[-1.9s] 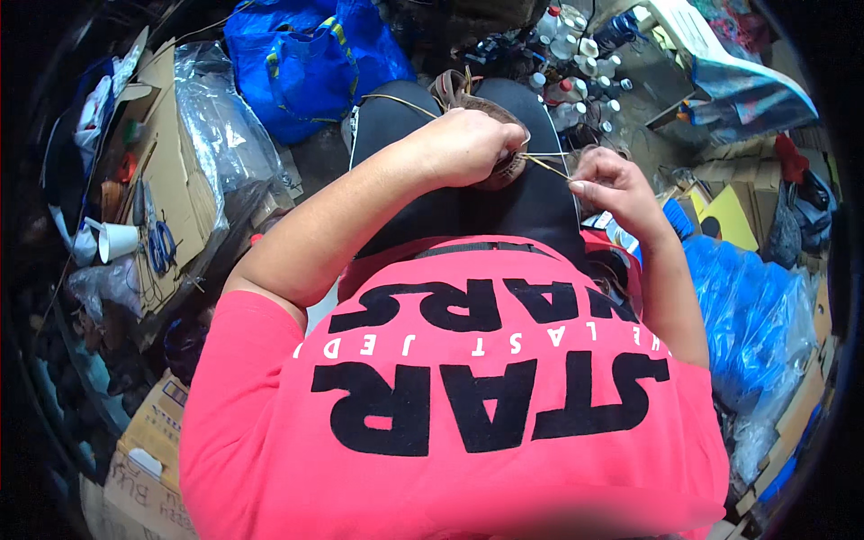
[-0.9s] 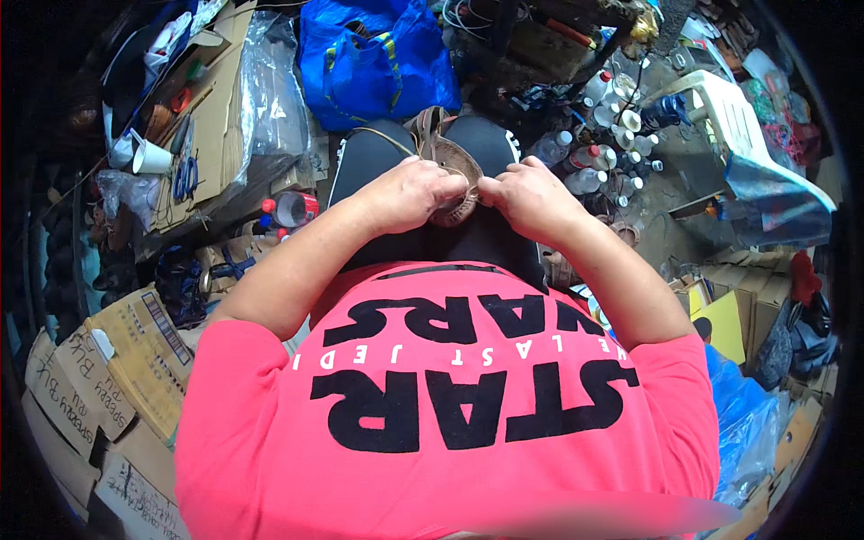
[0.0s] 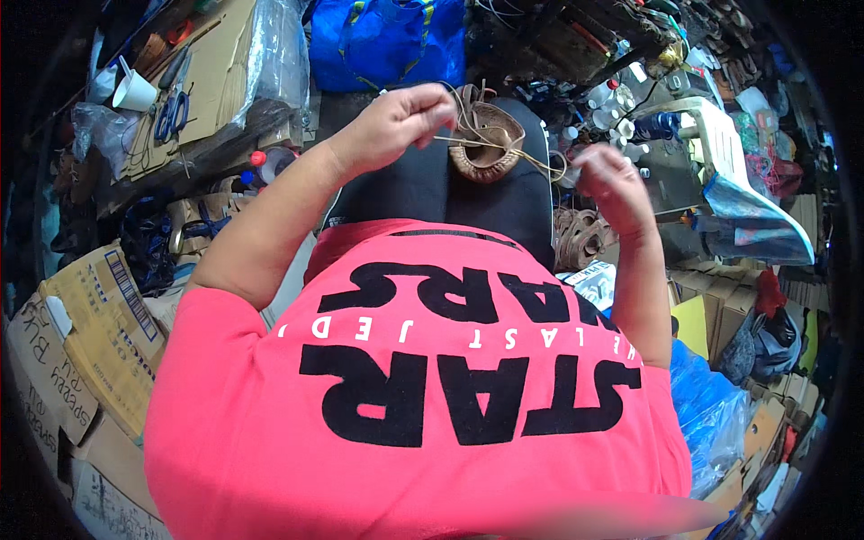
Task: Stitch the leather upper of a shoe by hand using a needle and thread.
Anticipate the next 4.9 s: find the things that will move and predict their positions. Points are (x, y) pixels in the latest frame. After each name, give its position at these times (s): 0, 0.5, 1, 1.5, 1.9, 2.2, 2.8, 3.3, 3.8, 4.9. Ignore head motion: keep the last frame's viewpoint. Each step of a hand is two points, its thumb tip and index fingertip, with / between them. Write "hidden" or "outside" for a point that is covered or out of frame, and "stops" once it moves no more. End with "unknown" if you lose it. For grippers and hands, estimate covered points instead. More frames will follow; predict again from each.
brown leather shoe upper: (485, 138) (485, 138) (485, 138) (489, 153) (487, 154) (487, 154) (483, 159) (493, 150) (483, 137) (483, 137)
tan stitching thread with needle: (514, 150) (509, 151) (507, 151) (531, 157) (524, 158) (522, 161) (521, 165) (519, 158) (523, 156) (495, 145)
left hand: (446, 117)/(438, 128) (241, 65)/(238, 53) (419, 132)/(410, 128) (509, 144)/(514, 134) (513, 153)/(514, 147) (507, 156)/(517, 156) (497, 166)/(516, 166) (493, 154)/(504, 129) (458, 53)/(485, 82) (409, 119)/(433, 83)
right hand: (595, 160)/(582, 167) (637, 248)/(640, 237) (566, 172)/(568, 188) (549, 158)/(548, 150) (535, 167)/(535, 159) (528, 175)/(529, 165) (538, 175)/(528, 167) (542, 154)/(534, 157) (601, 132)/(579, 134) (589, 151)/(586, 124)

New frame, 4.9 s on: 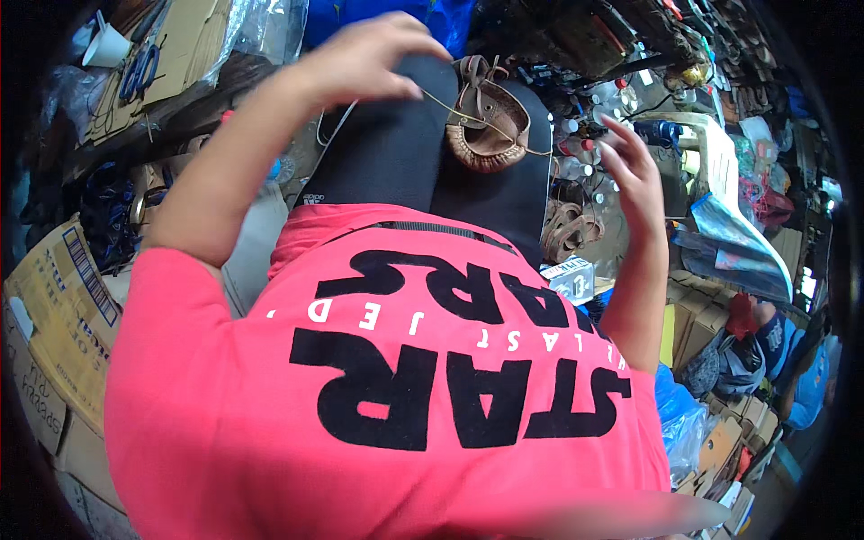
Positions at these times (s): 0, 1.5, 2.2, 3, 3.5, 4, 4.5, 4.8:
brown leather shoe upper: (487, 121) (488, 84) (491, 91) (478, 106) (477, 105) (476, 107) (478, 116) (477, 115)
tan stitching thread with needle: (497, 132) (501, 132) (519, 143) (522, 128) (518, 128) (513, 130) stops
left hand: (404, 89)/(438, 54) (466, 144)/(478, 120) (465, 156)/(473, 137) (510, 111)/(518, 114) (506, 112)/(520, 119) (505, 118)/(520, 125) (494, 131)/(513, 130) (491, 130)/(509, 129)
right hand: (596, 156)/(598, 126) (512, 122)/(518, 136) (529, 152)/(549, 162) (553, 148)/(541, 131) (545, 145)/(536, 131) (547, 142)/(534, 130) (534, 150)/(523, 139) (527, 153)/(522, 141)

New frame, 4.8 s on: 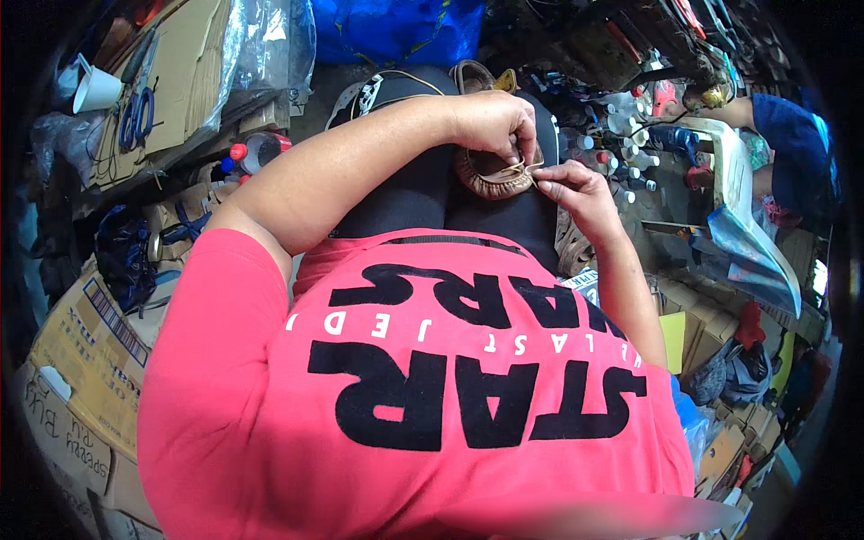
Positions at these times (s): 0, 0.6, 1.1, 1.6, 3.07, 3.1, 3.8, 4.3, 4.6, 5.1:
brown leather shoe upper: (493, 157) (499, 142) (507, 145) (509, 146) (506, 146) (506, 146) (517, 146) (514, 139) stops
tan stitching thread with needle: (525, 167) (509, 152) (515, 170) (513, 172) (516, 171) (516, 171) (519, 178) (541, 188) (544, 181) (541, 181)
left hand: (507, 165)/(524, 163) (404, 30)/(439, 18) (480, 156)/(494, 152) (485, 162)/(494, 162) (475, 162)/(487, 160) (475, 162)/(486, 160) (499, 171)/(502, 166) stops
right hand: (542, 188)/(537, 175) (541, 194)/(534, 178) (546, 195)/(531, 177) (548, 188)/(530, 177) (538, 193)/(529, 174) (538, 193)/(528, 174) (531, 185)/(532, 178) (570, 211)/(574, 210) (577, 175)/(580, 173) (564, 195)/(567, 183)

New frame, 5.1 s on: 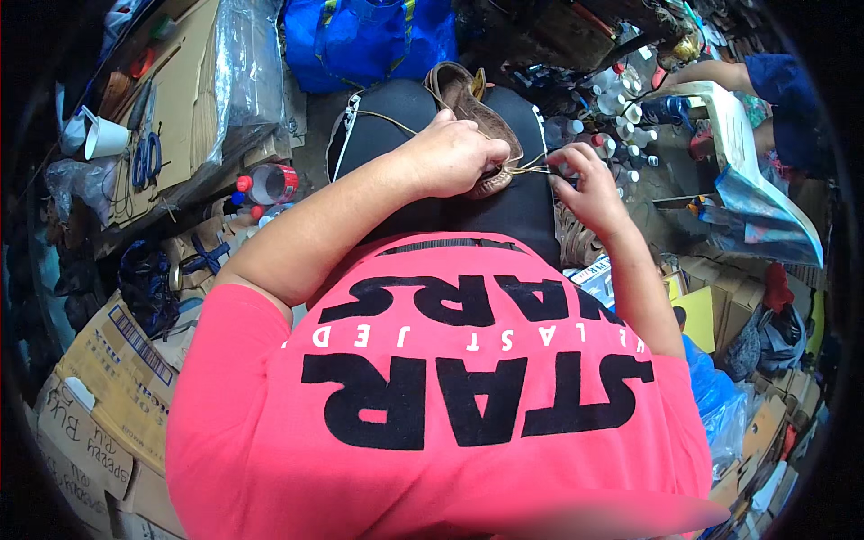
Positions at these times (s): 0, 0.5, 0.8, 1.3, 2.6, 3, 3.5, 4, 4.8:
brown leather shoe upper: (486, 128) (490, 130) (481, 134) (466, 163) (474, 163) (474, 165) (471, 164) (475, 137) (475, 137)
tan stitching thread with needle: (527, 167) (523, 174) (500, 166) (501, 168) (505, 160) (502, 167) (495, 173) (499, 166) (504, 161)
left hand: (489, 166)/(489, 165) (483, 166)/(488, 165) (447, 163)/(460, 163) (367, 57)/(381, 80) (494, 158)/(497, 150) (487, 167)/(506, 164) (485, 161)/(500, 145) (380, 90)/(384, 91) (359, 64)/(369, 98)
right hand: (553, 178)/(554, 166) (549, 183)/(549, 173) (535, 176)/(532, 173) (618, 107)/(605, 118) (521, 174)/(520, 165) (523, 183)/(516, 173) (510, 182)/(508, 172) (572, 145)/(566, 159) (638, 169)/(630, 194)

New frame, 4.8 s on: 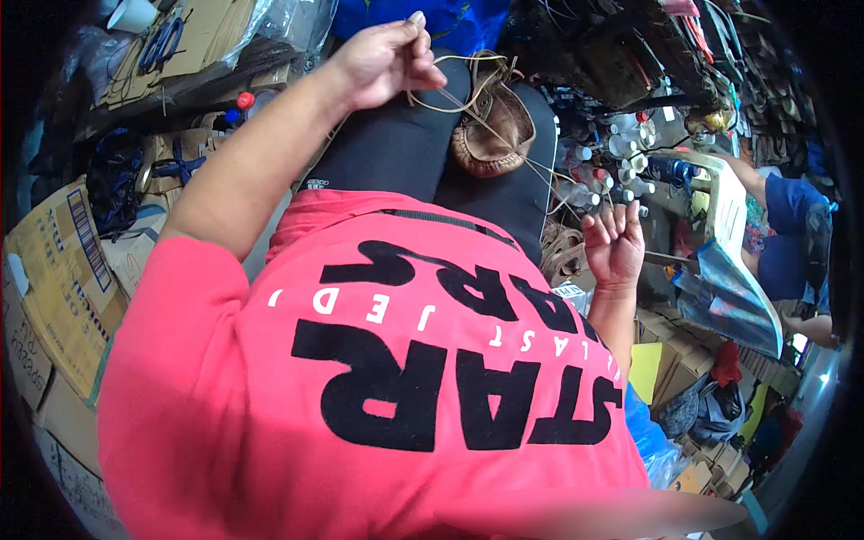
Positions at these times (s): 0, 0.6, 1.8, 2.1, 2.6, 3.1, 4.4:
brown leather shoe upper: (493, 124) (493, 124) (493, 124) (495, 143) (495, 145) (494, 149) (499, 132)
tan stitching thread with needle: (518, 155) (498, 104) (516, 177) (524, 174) (522, 170) (520, 162) (504, 162)
left hand: (416, 15)/(413, 49) outside (479, 172)/(505, 146) (495, 142)/(523, 144) (497, 148)/(518, 142) (500, 152)/(518, 143) (476, 150)/(486, 150)
right hand: (637, 208)/(623, 228) (518, 158)/(523, 138) (536, 203)/(550, 216) (552, 196)/(548, 181) (543, 184)/(537, 172) (540, 174)/(536, 165) (535, 185)/(519, 165)

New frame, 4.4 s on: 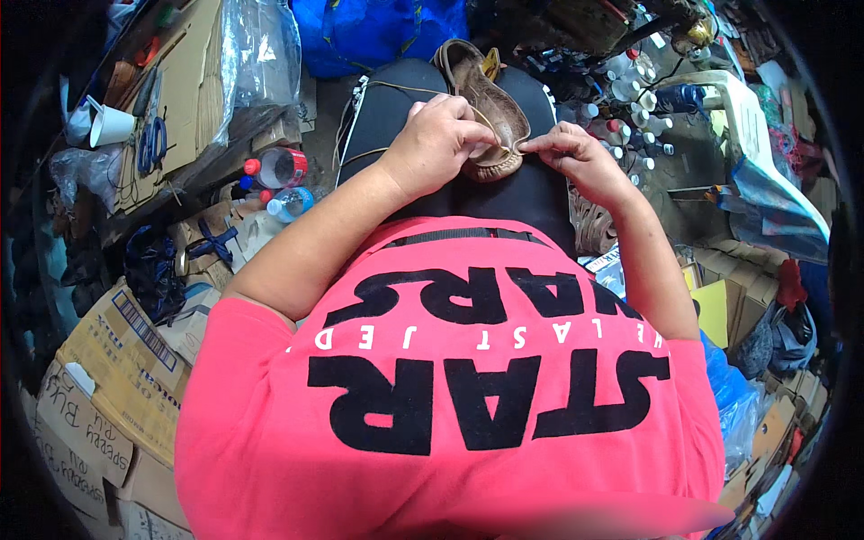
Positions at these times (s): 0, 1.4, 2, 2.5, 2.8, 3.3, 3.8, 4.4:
tan stitching thread with needle: (509, 148) (509, 143) (506, 149) (501, 148) (500, 142) (498, 149) (523, 144) (535, 155)
left hand: (478, 146)/(488, 143) (470, 134)/(479, 135) (471, 141)/(485, 142) (474, 143)/(479, 139) (459, 138)/(474, 137) (484, 151)/(483, 142) (477, 137)/(477, 135) (492, 154)/(489, 155)
right hand: (547, 161)/(525, 147) (533, 158)/(519, 140) (531, 166)/(516, 148) (526, 158)/(513, 142) (524, 159)/(512, 141) (509, 159)/(507, 147) (541, 155)/(543, 151) (568, 135)/(571, 132)

